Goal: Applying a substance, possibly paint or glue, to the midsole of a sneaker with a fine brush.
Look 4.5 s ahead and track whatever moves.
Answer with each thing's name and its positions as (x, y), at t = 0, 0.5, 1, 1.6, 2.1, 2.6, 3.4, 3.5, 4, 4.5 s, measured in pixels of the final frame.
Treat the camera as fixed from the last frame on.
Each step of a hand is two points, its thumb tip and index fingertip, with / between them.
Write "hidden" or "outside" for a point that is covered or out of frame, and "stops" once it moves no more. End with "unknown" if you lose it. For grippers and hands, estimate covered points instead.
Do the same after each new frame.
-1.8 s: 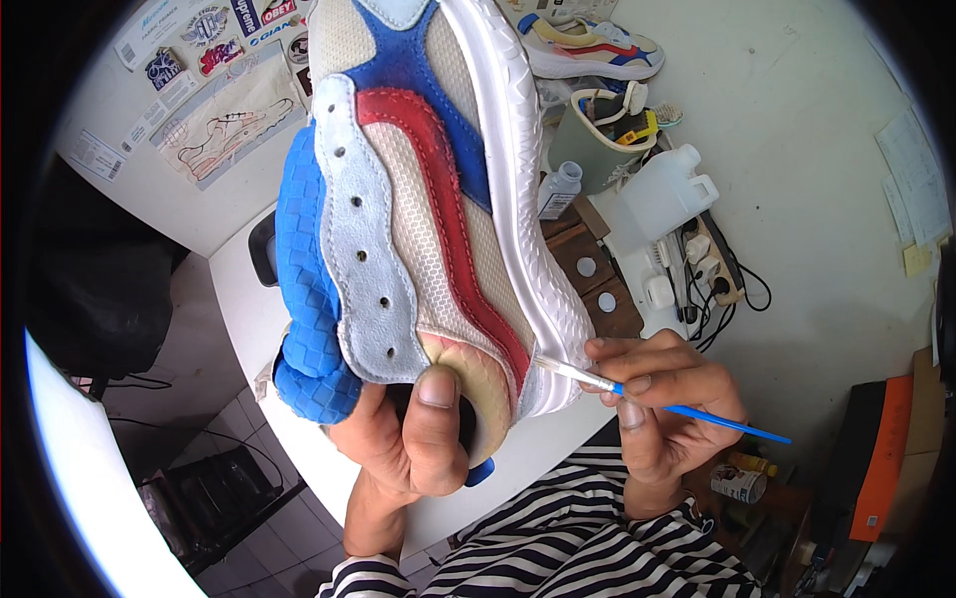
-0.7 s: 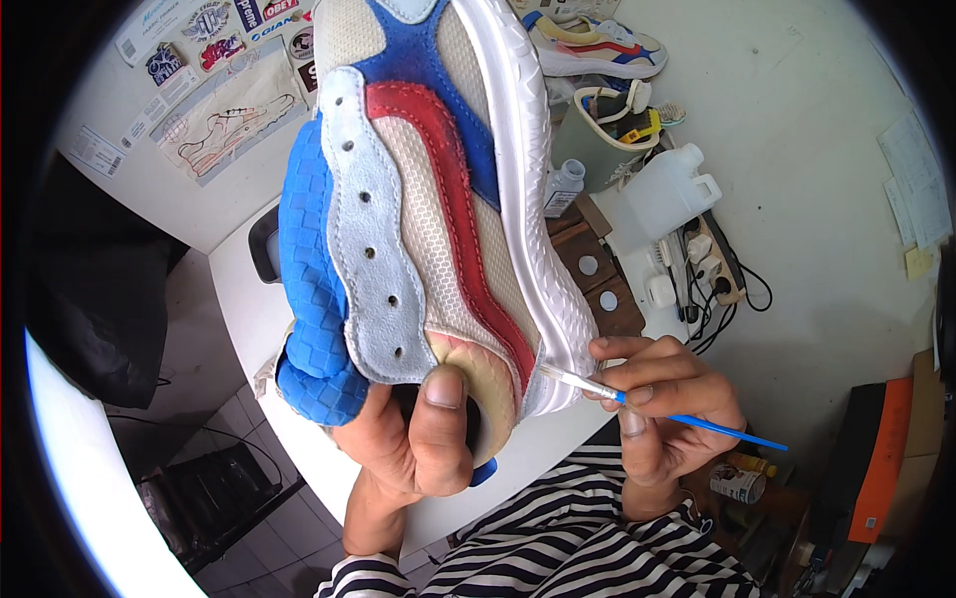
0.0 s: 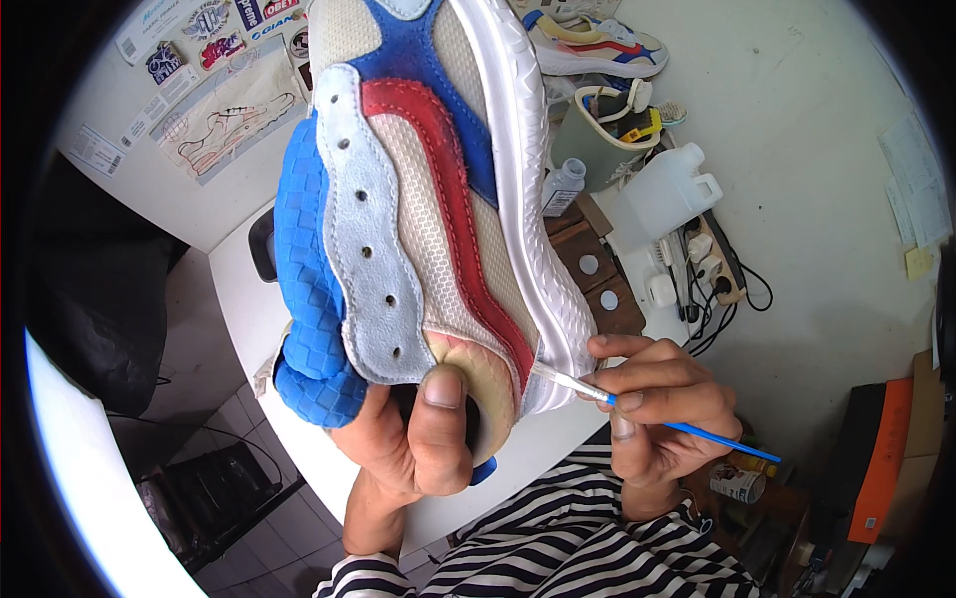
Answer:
fine blue paintbrush: (657, 417) (664, 414) (667, 404) (655, 425) (650, 432) (652, 428) (656, 419) (654, 419) (657, 429) (647, 436)
left hand: (422, 382)/(378, 278) (420, 380)/(370, 271) (433, 386)/(371, 271) (427, 367)/(388, 273) (420, 350)/(407, 269) (418, 349)/(410, 278) (439, 356)/(423, 272) (438, 355)/(422, 271) (436, 355)/(426, 276) (432, 355)/(421, 279)
right hand: (618, 408)/(631, 396) (627, 402)/(642, 387) (626, 396)/(644, 381) (614, 425)/(629, 401) (602, 428)/(619, 415) (606, 429)/(620, 409) (616, 421)/(629, 403) (610, 420)/(626, 400) (614, 422)/(629, 409) (600, 425)/(613, 417)

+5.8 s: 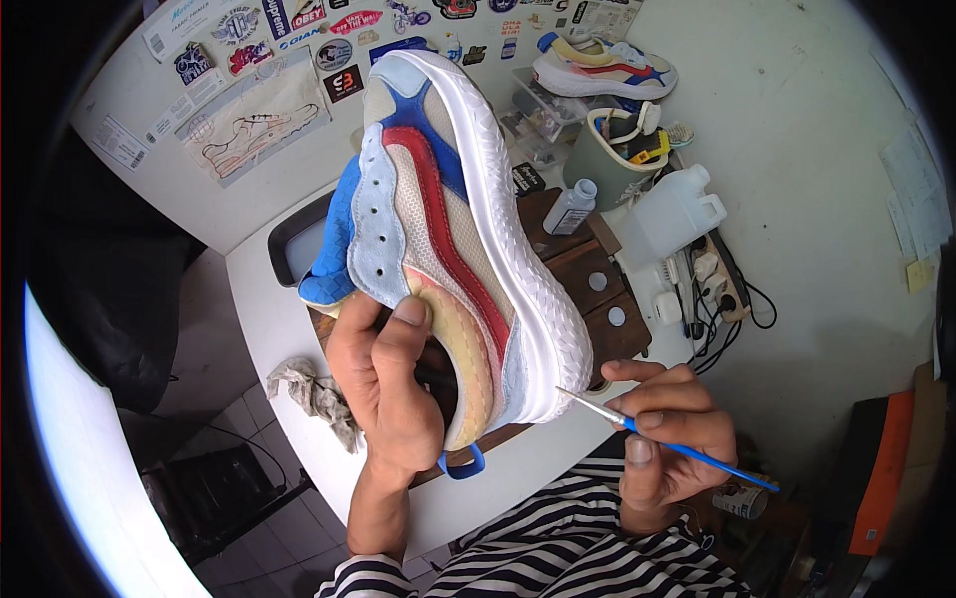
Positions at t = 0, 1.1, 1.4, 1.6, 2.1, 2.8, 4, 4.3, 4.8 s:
multicolored sneaker with blue tongue: (445, 254) (476, 243) (528, 246) (567, 250) (587, 237) (577, 246) (510, 199) (483, 161) (441, 101)
fine blue paintbrush: (668, 443) (726, 381) (735, 383) (731, 380) (727, 373) (729, 383) (725, 373) (734, 374) (740, 378)
left hand: (398, 316)/(412, 286) (436, 342)/(436, 299) (500, 370)/(500, 316) (532, 385)/(528, 316) (560, 396)/(567, 352) (607, 431)/(574, 293) (598, 383)/(555, 294) (572, 415)/(440, 216) (404, 179)/(362, 111)
right hand: (634, 433)/(649, 414) (714, 388)/(718, 368) (721, 383)/(723, 370) (715, 378)/(714, 367) (722, 372)/(717, 361) (726, 382)/(722, 367) (721, 372)/(715, 356) (727, 374)/(724, 360) (728, 376)/(727, 365)

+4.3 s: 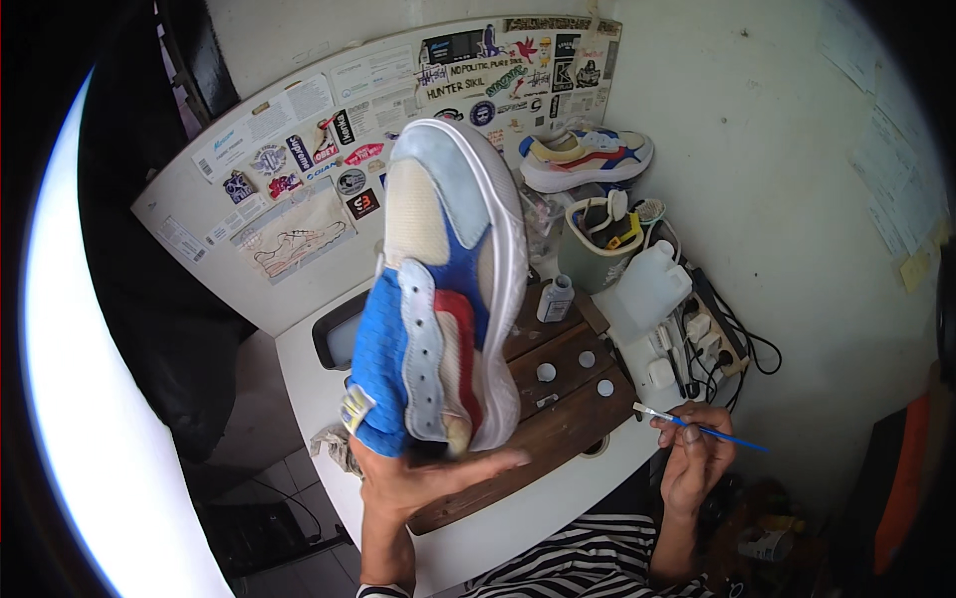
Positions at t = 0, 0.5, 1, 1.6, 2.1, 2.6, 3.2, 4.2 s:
multicolored sneaker with blue tongue: (438, 296) (427, 231) (449, 224) (439, 229) stops
fine blue paintbrush: (699, 428) (711, 431) (719, 444) (710, 428) (708, 431) (689, 406) (706, 398) (599, 354)
stained white rag: (335, 448) (335, 448) (335, 448) (335, 448) (335, 448) (316, 438) (602, 448) (504, 464)
left hand: (521, 463)/(414, 332) (408, 294)/(377, 238) (435, 274)/(395, 236) (486, 386)/(494, 372) (340, 449)/(319, 435) (295, 437)/(300, 438) (609, 432)/(614, 422) (493, 460)/(509, 429)
right hand: (691, 429)/(688, 416) (696, 430)/(696, 421) (701, 440)/(699, 431) (698, 428)/(698, 420) (688, 428)/(690, 420) (665, 408)/(670, 396) (691, 404)/(690, 366) (579, 357)/(576, 343)

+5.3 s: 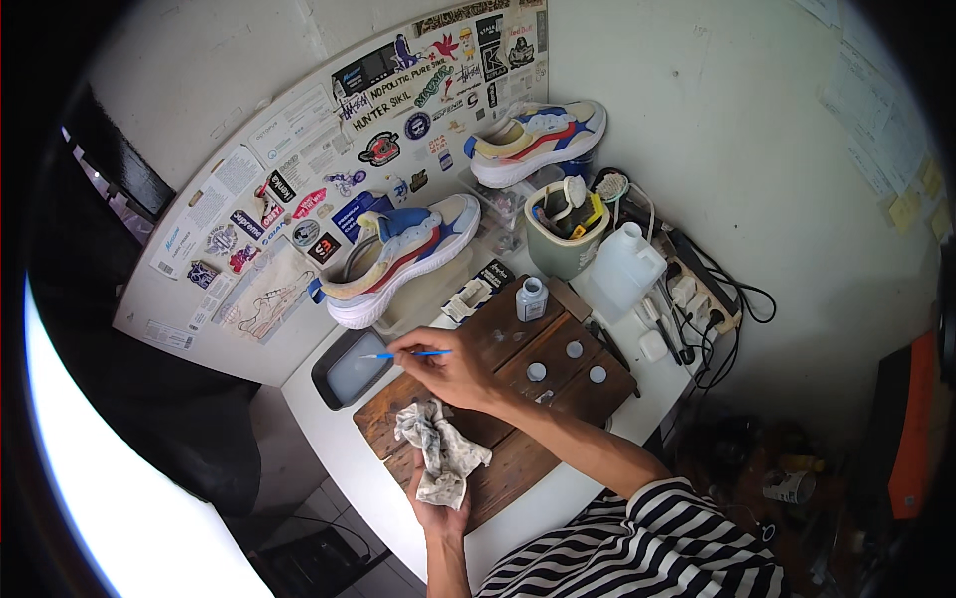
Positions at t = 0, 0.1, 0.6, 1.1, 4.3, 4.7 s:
fine blue paintbrush: (406, 354) (458, 349) (657, 404) (704, 395) (677, 421) (650, 393)
stained white rag: (439, 450) (461, 440) (599, 399) (635, 394) (643, 443) (464, 469)
left hand: (421, 462)/(419, 432) (442, 452)/(438, 417) (577, 422)/(566, 376) (629, 408)/(624, 388) (647, 431)/(632, 429) (442, 481)/(431, 489)
right hand: (401, 363)/(393, 356) (457, 355)/(444, 345) (663, 412)/(657, 402) (700, 403)/(698, 391) (655, 449)/(682, 435) (659, 429)/(655, 409)

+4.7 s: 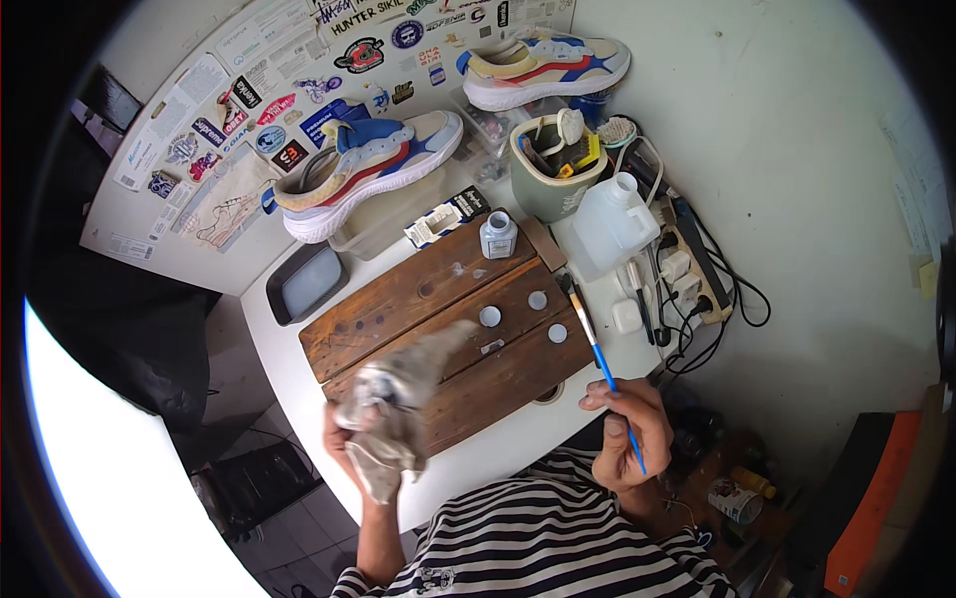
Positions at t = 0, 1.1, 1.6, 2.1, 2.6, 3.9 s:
fine blue paintbrush: (606, 374) (547, 246) (536, 240) (608, 315) (536, 244) (635, 261)
stained white rag: (391, 407) (301, 389) stops
small pale blue paint bottle: (497, 235) (497, 235) (503, 236) (565, 290) (504, 238) (494, 242)
left hand: (369, 415)/(358, 420) (327, 390)/(311, 380) (492, 343)/(471, 287) (494, 332)/(477, 285) (496, 337)/(474, 287) (496, 334)/(471, 277)
right hand: (606, 418)/(608, 393) (516, 271)/(535, 230) (500, 251)/(511, 223) (558, 306)/(572, 277) (500, 253)/(513, 229) (589, 250)/(639, 224)

